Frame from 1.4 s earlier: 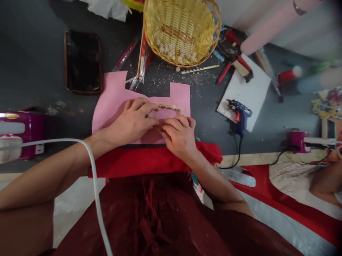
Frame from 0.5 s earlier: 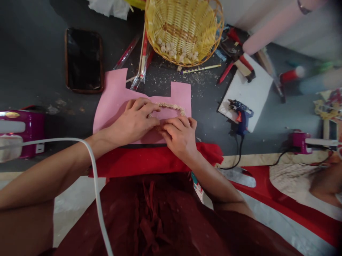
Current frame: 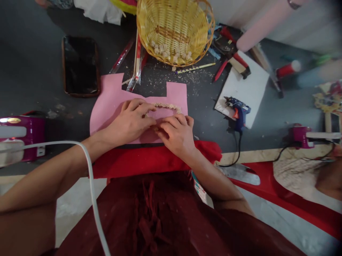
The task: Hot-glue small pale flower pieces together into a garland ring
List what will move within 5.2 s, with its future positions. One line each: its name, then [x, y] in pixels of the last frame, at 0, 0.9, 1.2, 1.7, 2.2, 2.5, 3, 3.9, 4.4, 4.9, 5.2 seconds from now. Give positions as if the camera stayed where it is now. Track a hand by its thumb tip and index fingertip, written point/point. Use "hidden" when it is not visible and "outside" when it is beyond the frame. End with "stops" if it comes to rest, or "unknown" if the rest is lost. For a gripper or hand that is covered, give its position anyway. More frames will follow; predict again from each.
pale flower garland ring: [165, 114] [164, 116] [164, 115] [162, 116] [162, 116] [162, 116] [162, 115] [155, 113] [162, 115] stops
left hand: [151, 124]/[154, 124] [145, 121]/[151, 113] [143, 121]/[152, 117] [140, 136]/[154, 131] [142, 137]/[151, 132] [139, 136]/[154, 130] [139, 130]/[152, 126] [142, 134]/[148, 133] [141, 133]/[154, 131] [145, 132]/[160, 130] [145, 131]/[158, 130]
right hand: [157, 130]/[159, 128] [157, 129]/[158, 130] [157, 129]/[158, 131] [163, 134]/[159, 131] [162, 135]/[158, 132] [164, 133]/[160, 130] [157, 130]/[159, 131] [158, 123]/[156, 125] [210, 90]/[202, 92] [201, 59]/[194, 53] [187, 52]/[184, 56]

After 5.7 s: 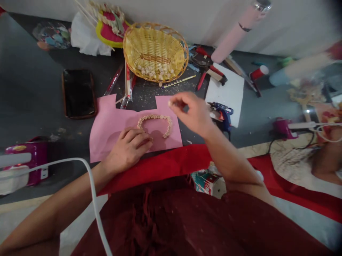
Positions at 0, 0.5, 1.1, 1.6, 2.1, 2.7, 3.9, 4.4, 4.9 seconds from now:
small pale flower piece: [170, 104] [163, 137] [167, 136] [166, 136] [161, 135] [178, 109] stops
left hand: [142, 144]/[152, 143] [148, 147]/[158, 147] [154, 146]/[163, 142] [153, 144]/[163, 140] [146, 148]/[154, 148] [149, 148]/[156, 146] stops
right hand: [171, 104]/[169, 101] [165, 143]/[161, 141] [170, 140]/[167, 140] [170, 140]/[167, 140] [167, 141]/[160, 137] [181, 111]/[177, 110] [138, 61]/[138, 63] [162, 61]/[158, 61] [150, 58]/[149, 62]

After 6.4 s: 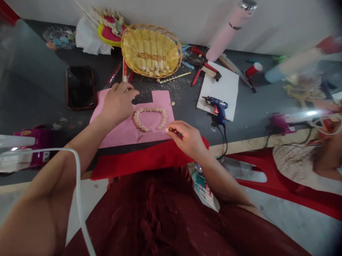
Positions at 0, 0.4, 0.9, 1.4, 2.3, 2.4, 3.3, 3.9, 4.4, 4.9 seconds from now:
small pale flower piece: [173, 103] [173, 103] [173, 103] [173, 103] [173, 103] [169, 114] [158, 130] hidden hidden hidden
small pale flower piece: [167, 130] [157, 135] [154, 134] [155, 132] [155, 132] [155, 132] [155, 132] hidden hidden hidden
small pale flower piece: hidden [131, 94] [131, 94] [131, 94] [131, 94] [131, 94] [131, 94] [131, 94] [137, 105] [150, 131]
left hand: [132, 98]/[139, 95] [141, 146]/[150, 143] [144, 145]/[153, 139] [145, 144]/[152, 139] [146, 142]/[154, 135] [146, 142]/[153, 137] [147, 142]/[152, 139] [145, 143]/[154, 135] [147, 144]/[151, 141] [147, 144]/[151, 139]
right hand: [169, 131]/[166, 129] [158, 135]/[158, 134] [155, 134]/[154, 132] [162, 133]/[159, 128] [175, 106]/[172, 106] [170, 115]/[167, 114] [160, 132]/[157, 129] [142, 100]/[138, 97] [140, 105]/[136, 105] [152, 131]/[151, 130]

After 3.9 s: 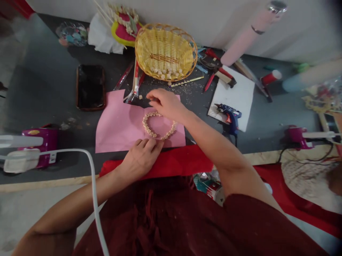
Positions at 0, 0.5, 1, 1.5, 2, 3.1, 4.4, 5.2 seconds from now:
small pale flower piece: [141, 97] [147, 110] [158, 137] [160, 135] [158, 137] hidden hidden hidden
right hand: [152, 104]/[148, 101] [151, 110]/[146, 110] [161, 137]/[159, 136] [163, 131]/[162, 134] [160, 134]/[158, 137] [169, 134]/[167, 134] [172, 139]/[166, 138] [173, 139]/[168, 138]

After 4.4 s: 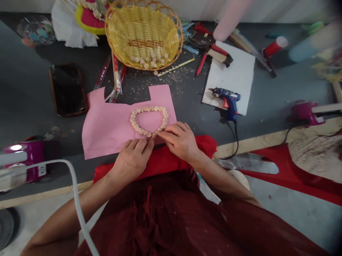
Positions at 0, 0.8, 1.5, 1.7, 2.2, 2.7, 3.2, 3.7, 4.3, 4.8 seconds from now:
left hand: [145, 149]/[153, 139] [145, 149]/[153, 139] [146, 149]/[152, 142] [146, 149]/[152, 141] [146, 149]/[152, 142] [143, 149]/[150, 139] [144, 148]/[150, 138] [143, 147]/[150, 136] [144, 153]/[149, 147] [140, 167]/[142, 159]
right hand: [164, 134]/[158, 134] [164, 134]/[159, 133] [162, 133]/[155, 132] [163, 133]/[156, 132] [163, 134]/[155, 133] [162, 135]/[155, 134] [162, 135]/[154, 134] [169, 132]/[160, 130] [181, 131]/[186, 141] [191, 143]/[190, 149]

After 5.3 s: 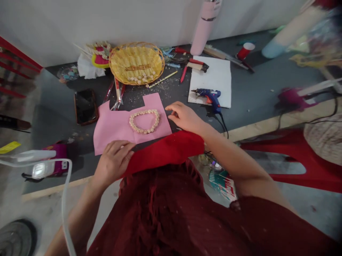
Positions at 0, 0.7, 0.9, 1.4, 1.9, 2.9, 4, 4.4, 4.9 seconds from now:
left hand: [131, 152]/[136, 144] [124, 144]/[129, 133] [126, 142]/[130, 132] [125, 142]/[129, 132] [120, 147]/[123, 138] [121, 145]/[126, 136] [133, 99]/[137, 100] [119, 70]/[127, 74] [118, 70]/[118, 70]
right hand: [171, 118]/[166, 112] [163, 110]/[161, 112] [166, 105]/[164, 106] [175, 85]/[171, 86] [155, 108]/[155, 111] [176, 59]/[171, 61] [178, 49]/[182, 35] [122, 100]/[130, 102] outside/[229, 26]

